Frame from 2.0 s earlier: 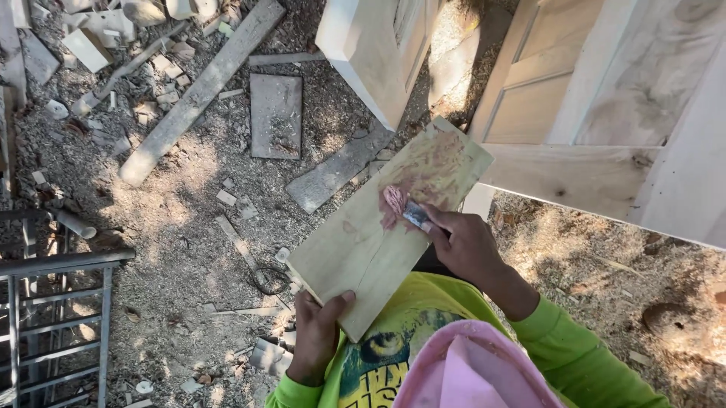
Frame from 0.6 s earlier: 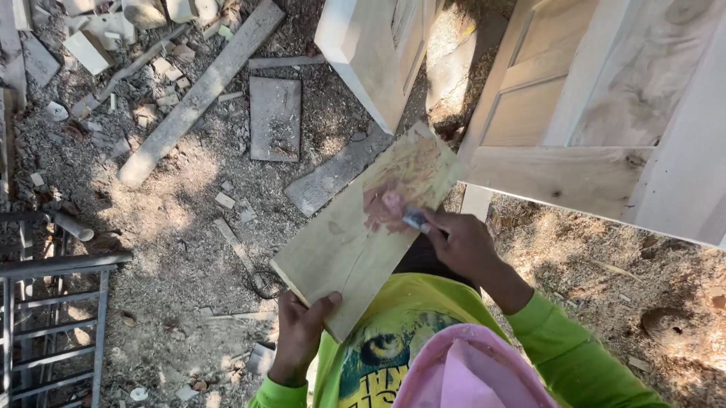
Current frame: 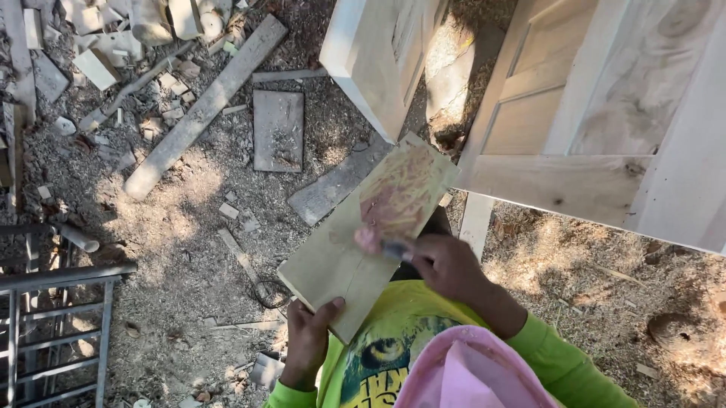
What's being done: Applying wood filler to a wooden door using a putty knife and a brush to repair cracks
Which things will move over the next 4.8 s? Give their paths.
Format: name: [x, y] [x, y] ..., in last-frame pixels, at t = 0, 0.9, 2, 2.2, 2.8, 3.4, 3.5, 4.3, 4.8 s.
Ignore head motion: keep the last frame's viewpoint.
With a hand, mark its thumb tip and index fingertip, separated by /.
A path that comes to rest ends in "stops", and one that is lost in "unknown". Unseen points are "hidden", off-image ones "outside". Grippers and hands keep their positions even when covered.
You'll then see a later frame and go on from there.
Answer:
pale wooden mixing board: [368, 237] [385, 235] outside outside outside stops
black-handled putty knife: [395, 248] [406, 223] [432, 159] [468, 94] outside outside outside outside outside
left hand: [336, 309]/[337, 296] [335, 312]/[337, 297] outside outside outside outside outside outside outside
right hand: [421, 257]/[407, 240] [423, 233]/[409, 212] [442, 174]/[430, 163] [468, 102]/[458, 88] outside outside outside outside outside

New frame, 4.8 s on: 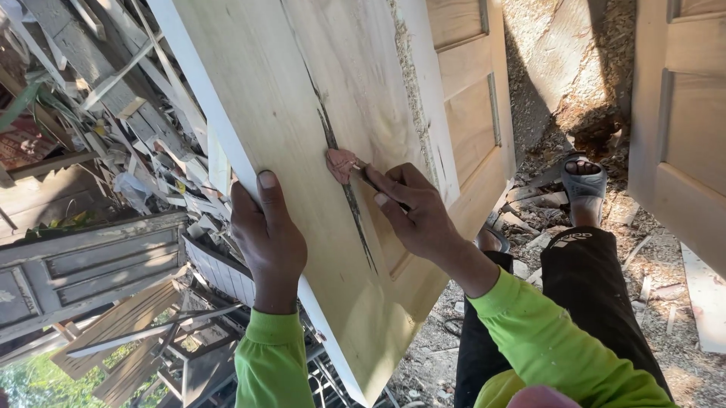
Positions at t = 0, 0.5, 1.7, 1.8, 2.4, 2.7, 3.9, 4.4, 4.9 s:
black-handled putty knife: [366, 175] [378, 196] [385, 190] [370, 163] [372, 212] [376, 219] [389, 214] [394, 245] [380, 221]
left hand: [264, 177]/[276, 200] [263, 176]/[274, 199] [260, 176]/[273, 198] [261, 177]/[274, 199] [259, 180]/[269, 208] stops
right hand: [380, 195]/[369, 168] [391, 214]/[379, 195] [406, 204]/[387, 181] [393, 183]/[373, 165] [381, 228]/[371, 211] [389, 235]/[378, 220] [399, 230]/[398, 221] [401, 262]/[392, 250] [389, 228]/[380, 219]

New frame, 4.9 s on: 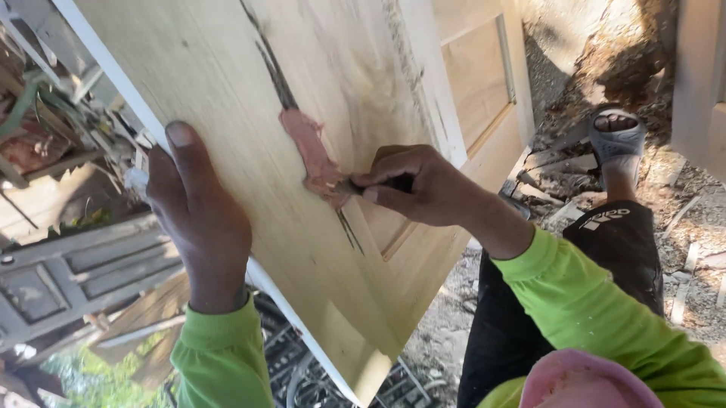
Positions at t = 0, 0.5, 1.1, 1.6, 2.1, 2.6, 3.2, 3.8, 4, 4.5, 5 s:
black-handled putty knife: [356, 185] [373, 220] [375, 232] [376, 270] [392, 273] [374, 239] [400, 306] [380, 273] [374, 257] [341, 184] [303, 113]
left hand: [172, 132]/[199, 174] [173, 132]/[201, 172] [175, 132]/[203, 172] [177, 136]/[201, 178] [178, 133]/[211, 161] [172, 136]/[196, 176] [174, 136]/[201, 171] [176, 140]/[207, 169] [178, 138]/[205, 170] [179, 135]/[204, 170] [179, 129]/[209, 155]
right hand: [369, 194]/[356, 183] [388, 235]/[374, 222] [403, 245]/[376, 227] [387, 270]/[376, 277] [405, 272]/[409, 298] [383, 257]/[370, 237] [426, 320]/[395, 295] [384, 278]/[373, 243] [375, 256]/[362, 225] [340, 180]/[326, 153] [335, 149]/[306, 109]

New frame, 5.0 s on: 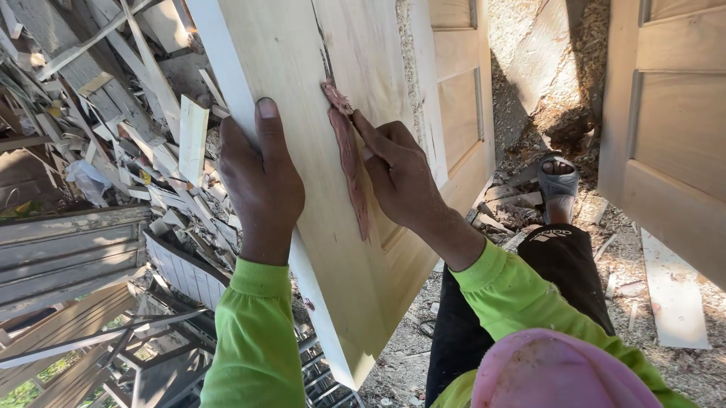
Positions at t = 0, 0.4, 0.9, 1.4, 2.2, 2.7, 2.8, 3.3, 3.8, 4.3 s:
black-handled putty knife: [352, 116] [371, 111] [358, 81] [386, 31] [356, 61] outside outside [368, 74] [354, 55] [364, 130]
left hand: [267, 109]/[268, 138] [262, 110]/[266, 146] [262, 113]/[271, 151] [264, 111]/[274, 145] [259, 111]/[275, 134] [261, 118]/[276, 139] [262, 115]/[275, 136] [261, 109]/[275, 133] [260, 105]/[273, 125] [260, 105]/[274, 132]
right hand: [371, 149]/[357, 113] [392, 146]/[380, 106] [373, 89]/[352, 78] [406, 60]/[384, 26] [369, 67]/[355, 64] [387, 23]/[374, 3] [406, 22]/outside [383, 80]/[376, 83] [370, 56]/[373, 68] [377, 130]/[381, 131]

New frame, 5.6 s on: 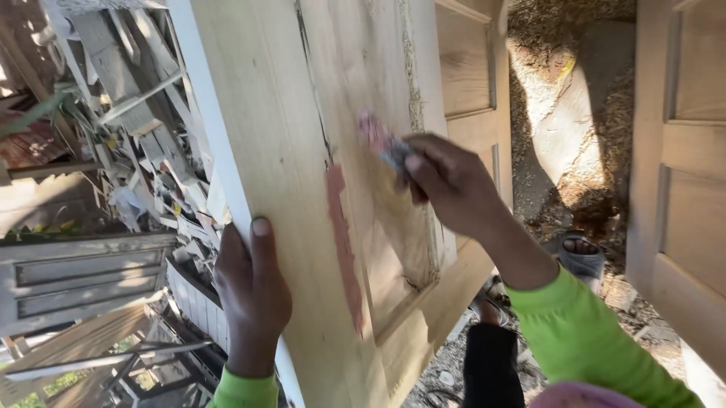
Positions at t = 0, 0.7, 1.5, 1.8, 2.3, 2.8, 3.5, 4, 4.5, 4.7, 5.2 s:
black-handled putty knife: [394, 154] [397, 52] outside [525, 98] [561, 131] outside outside outside outside outside [377, 187]
left hand: [260, 222]/[266, 254] [266, 229]/[259, 223] [283, 233]/[269, 208] [276, 226]/[258, 203] [273, 218]/[257, 215] [272, 220]/[259, 217] [262, 227]/[234, 203] outside outside outside outside
right hand: [414, 156]/[395, 150] [395, 39]/[386, 45] [445, 2]/outside [520, 109]/[510, 95] [561, 145]/[551, 122] outside/[718, 59] outside outside outside outside [398, 194]/[383, 194]

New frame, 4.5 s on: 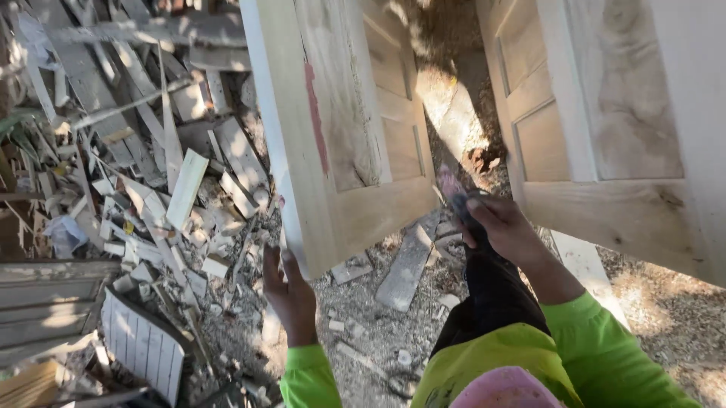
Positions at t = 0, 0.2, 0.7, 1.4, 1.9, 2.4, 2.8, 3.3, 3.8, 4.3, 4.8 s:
black-handled putty knife: [461, 205] [421, 159] [333, 79] [336, 130] [349, 186] [376, 87] [339, 102] [387, 133] [335, 96] [284, 189] [401, 155]
left hand: [284, 256]/[270, 244] [285, 223]/[268, 221] [281, 226]/[263, 237] [281, 215]/[265, 224] [283, 214]/[264, 225] [279, 222]/[262, 227] [275, 217]/[260, 222] [278, 223]/[259, 226] [243, 330]/[256, 314] [298, 269]/[308, 258] [352, 189]/[357, 172]
right hand: [470, 206]/[461, 218] [429, 165]/[420, 161] [345, 85]/[336, 83] [346, 132]/[341, 129] [363, 180]/[354, 180] [378, 89]/[372, 89] [347, 106]/[338, 106] [390, 138]/[380, 136] [330, 88]/[324, 84] [274, 178]/[273, 165] [380, 133]/[395, 106]

